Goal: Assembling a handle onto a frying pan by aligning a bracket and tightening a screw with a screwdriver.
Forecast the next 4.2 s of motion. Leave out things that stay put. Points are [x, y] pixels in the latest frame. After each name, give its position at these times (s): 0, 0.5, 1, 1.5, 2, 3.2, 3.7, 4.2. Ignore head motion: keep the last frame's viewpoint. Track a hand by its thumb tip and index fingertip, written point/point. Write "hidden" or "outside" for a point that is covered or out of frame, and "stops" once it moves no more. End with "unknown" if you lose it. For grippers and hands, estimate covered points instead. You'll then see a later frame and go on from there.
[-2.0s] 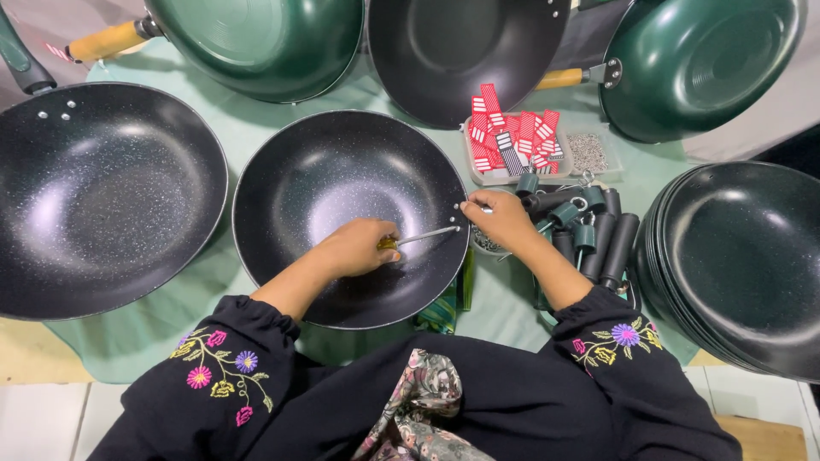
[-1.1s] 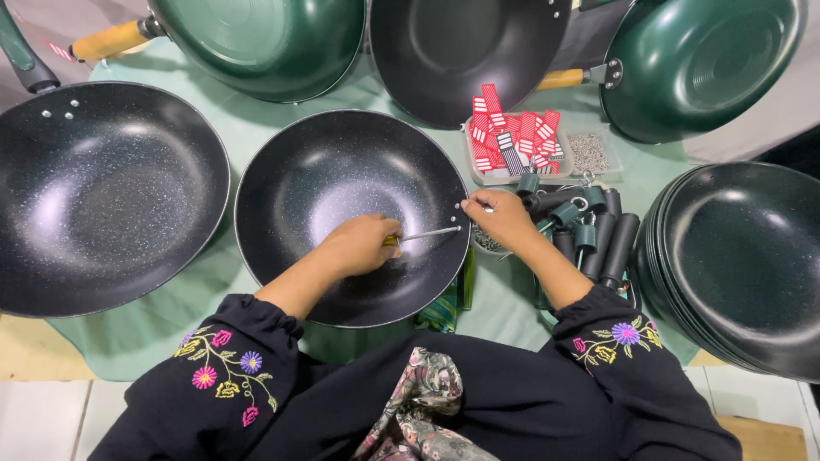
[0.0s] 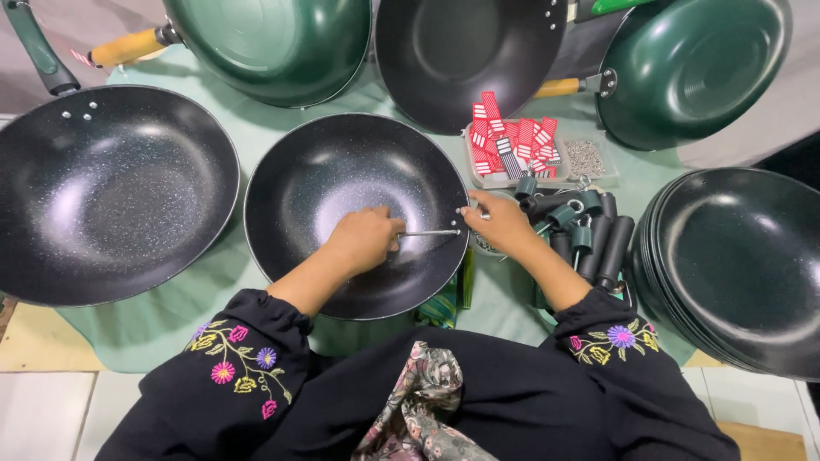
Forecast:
yellow-handled screwdriver: [405, 233] [409, 238] [409, 234] [414, 239] [413, 241] [411, 239] [412, 249] [411, 248]
left hand: [391, 248]/[398, 234] [396, 256]/[404, 238] [396, 245]/[399, 228] [402, 254]/[405, 236] [406, 257]/[398, 237] [401, 252]/[398, 233] [407, 265]/[401, 250] [407, 267]/[400, 253]
right hand: [466, 210]/[467, 195] [469, 212]/[470, 183] [463, 221]/[468, 186] [468, 214]/[471, 185] [464, 227]/[462, 192] [464, 226]/[457, 221] stops

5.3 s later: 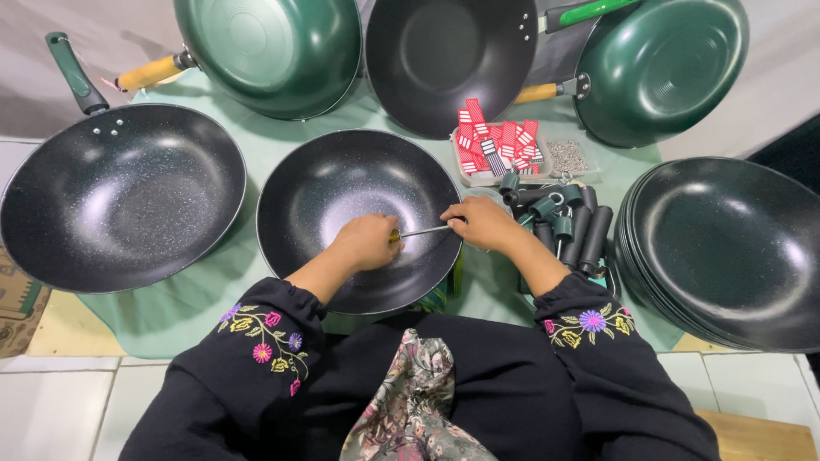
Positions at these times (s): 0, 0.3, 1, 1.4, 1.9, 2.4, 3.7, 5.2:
right hand: [450, 220]/[444, 219] [450, 219]/[444, 219] [449, 219]/[443, 219] [450, 219]/[444, 220] [449, 216]/[444, 217] [453, 210]/[442, 195] [460, 203]/[450, 176] [460, 207]/[452, 179]

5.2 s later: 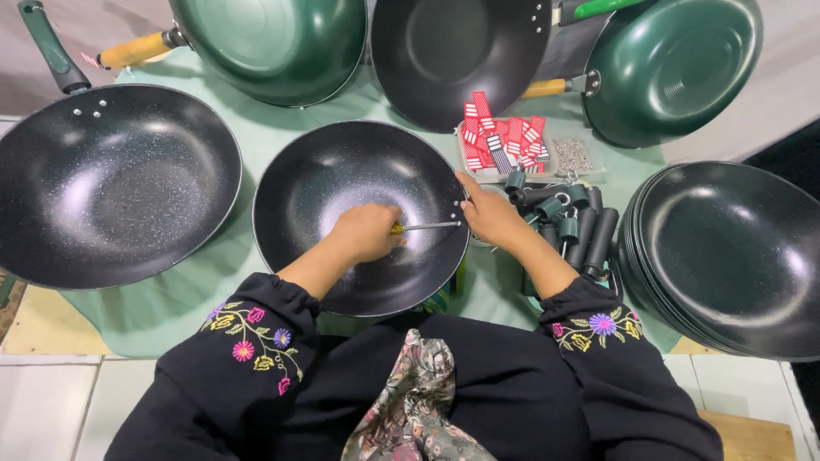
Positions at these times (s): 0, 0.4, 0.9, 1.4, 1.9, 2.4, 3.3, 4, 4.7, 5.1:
yellow-handled screwdriver: [405, 228] [405, 230] [405, 231] [402, 232] [401, 233] [406, 236] [402, 232] [401, 235] [396, 237] [387, 242]
left hand: [396, 242]/[392, 227] [395, 244]/[392, 228] [395, 245]/[392, 229] [392, 245]/[389, 232] [393, 248]/[389, 236] [397, 249]/[394, 236] [390, 244]/[389, 233] [392, 248]/[388, 235] [388, 248]/[384, 239] [380, 238]/[378, 236]

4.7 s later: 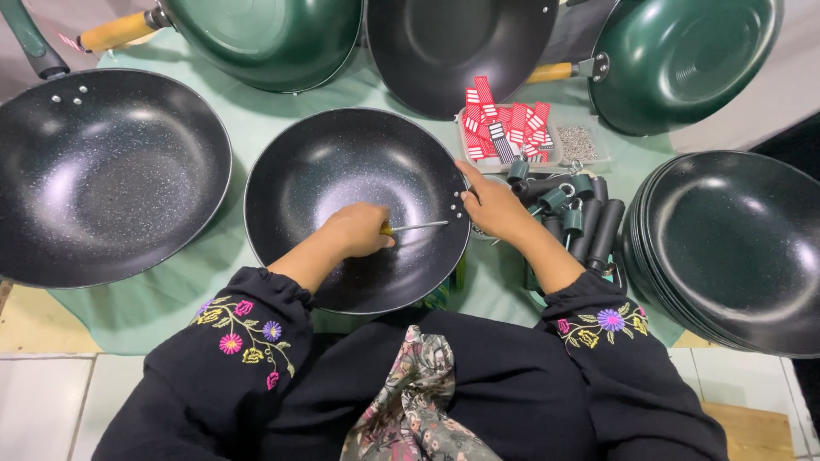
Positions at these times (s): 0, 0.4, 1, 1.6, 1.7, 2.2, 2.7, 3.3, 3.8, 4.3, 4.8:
yellow-handled screwdriver: [395, 229] [385, 235] [385, 238] [398, 212] [400, 211] [401, 219] [403, 222] [401, 218] stops
left hand: [386, 241]/[381, 231] [378, 230]/[376, 228] [382, 249]/[375, 235] [394, 229]/[393, 213] [394, 225]/[395, 208] [395, 231]/[398, 215] [394, 234]/[398, 218] [392, 230]/[397, 215] [393, 227]/[399, 212] [392, 229]/[389, 218] [391, 229]/[386, 216]

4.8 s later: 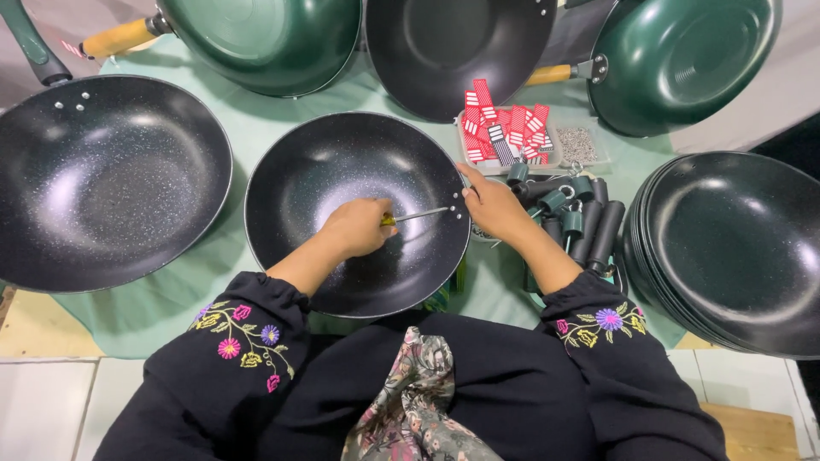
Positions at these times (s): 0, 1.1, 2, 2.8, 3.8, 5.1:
yellow-handled screwdriver: [396, 219] [394, 218] [401, 220] [401, 220] [400, 223] [377, 233]
left hand: [391, 232]/[386, 219] [390, 232]/[385, 220] [396, 231]/[392, 217] [396, 232]/[393, 219] [395, 236]/[390, 224] [379, 246]/[366, 228]

